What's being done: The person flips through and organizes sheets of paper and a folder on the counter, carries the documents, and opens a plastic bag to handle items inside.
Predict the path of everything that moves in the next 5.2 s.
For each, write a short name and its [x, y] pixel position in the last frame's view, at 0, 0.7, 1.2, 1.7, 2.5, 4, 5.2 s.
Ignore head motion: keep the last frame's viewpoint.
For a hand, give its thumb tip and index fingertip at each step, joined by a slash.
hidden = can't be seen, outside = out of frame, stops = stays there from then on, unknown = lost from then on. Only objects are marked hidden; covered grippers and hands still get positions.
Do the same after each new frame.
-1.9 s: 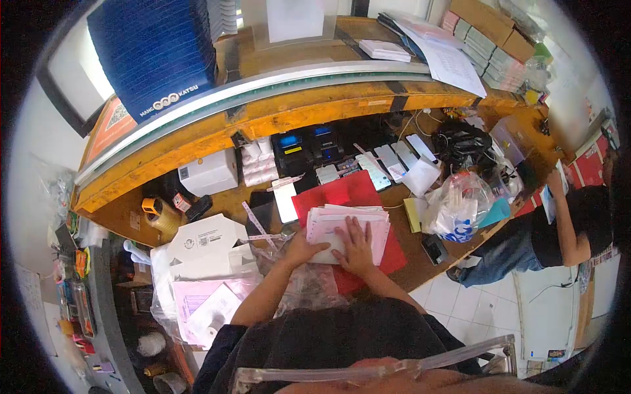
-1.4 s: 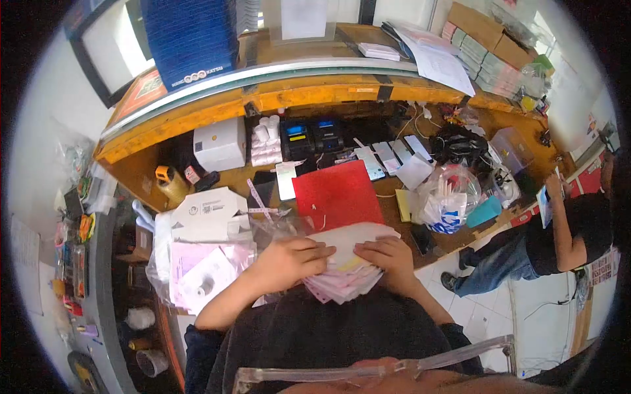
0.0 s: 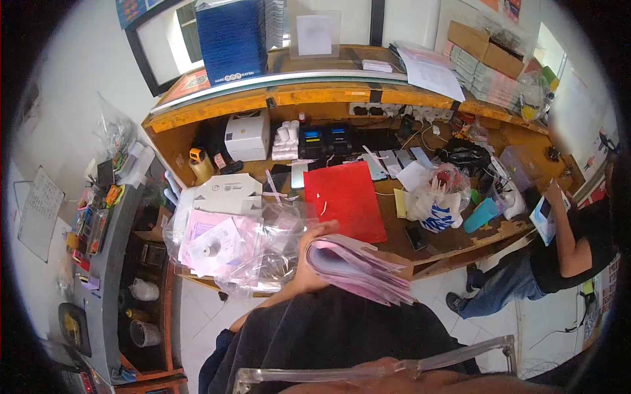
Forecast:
stack of pink and white papers: [357, 268] [377, 234] [430, 254] [369, 237] [411, 196] [323, 225] [297, 258]
clear plastic bag: [273, 244] [273, 244] [291, 243] [313, 213] [407, 222] [348, 230] [327, 255]
left hand: [347, 268]/[325, 228] [353, 253]/[338, 225] [274, 257]/[270, 242] [335, 166]/[331, 158] [372, 262]/[357, 232] [314, 232]/[313, 221] [293, 260]/[287, 255]
right hand: [364, 267]/[371, 245] [366, 258]/[376, 243] [436, 258]/[439, 249] [382, 248]/[392, 230] [425, 216]/[416, 201] [338, 231]/[348, 209] [363, 221]/[361, 211]

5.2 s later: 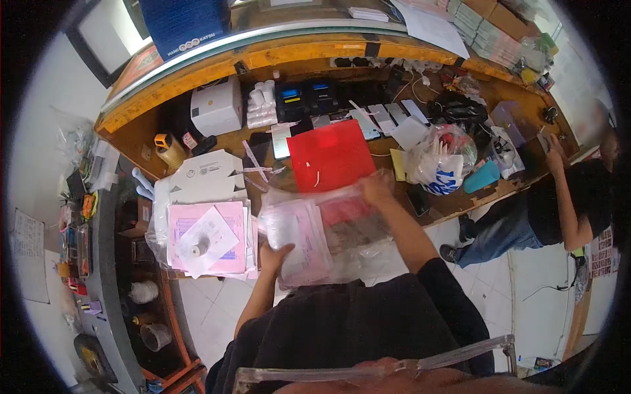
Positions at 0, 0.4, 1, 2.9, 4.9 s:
stack of pink and white papers: [296, 241] [299, 231] [302, 243] [319, 240] [342, 261]
clear plastic bag: [325, 229] [330, 220] [334, 225] [320, 226] [333, 249]
left hand: [293, 245]/[283, 239] [298, 247]/[270, 227] [322, 212]/[319, 183] [308, 254]/[308, 235] unknown
right hand: [362, 190]/[358, 179] [394, 246]/[397, 246] [385, 241]/[385, 242] [345, 238]/[347, 217] [359, 258]/[356, 236]

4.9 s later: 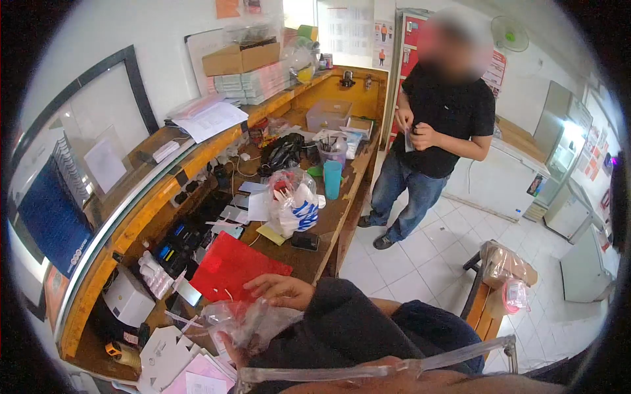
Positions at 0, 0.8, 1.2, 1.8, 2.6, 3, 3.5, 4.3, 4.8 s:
stack of pink and white papers: [264, 325] [255, 324] [264, 317] [254, 329] [261, 317] [260, 312] [244, 319] [238, 316] [234, 316]
clear plastic bag: [251, 323] [245, 313] [256, 310] [251, 321] [250, 317] [254, 313] [241, 319] [237, 316] [233, 315]
right hand: [272, 314]/[256, 304] [270, 281]/[263, 290] [250, 333]/[242, 324] [257, 313]/[249, 307] [262, 332]/[244, 321] [249, 327]/[244, 311] [281, 298]/[284, 311] [251, 302]/[234, 289] [246, 302]/[240, 296]

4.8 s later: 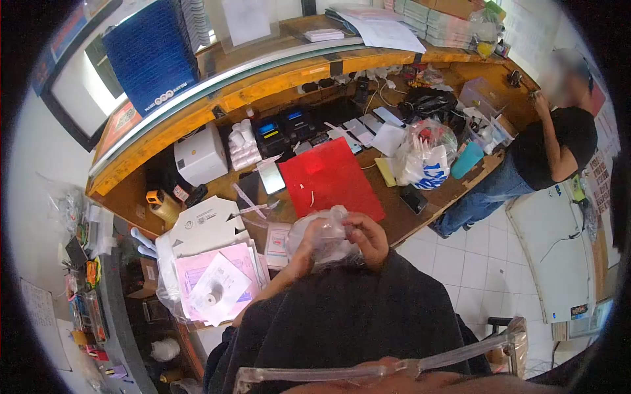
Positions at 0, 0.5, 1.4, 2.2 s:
stack of pink and white papers: [323, 239] [328, 238] [343, 243] [331, 242]
clear plastic bag: [323, 237] [328, 238] [344, 242] [330, 240]
left hand: [303, 242]/[324, 221] [332, 243]/[337, 234] [331, 238]/[332, 232] [291, 205]/[295, 211]
right hand: [349, 233]/[345, 223] [354, 225]/[343, 228] [342, 260]/[332, 248] [358, 266]/[357, 262]

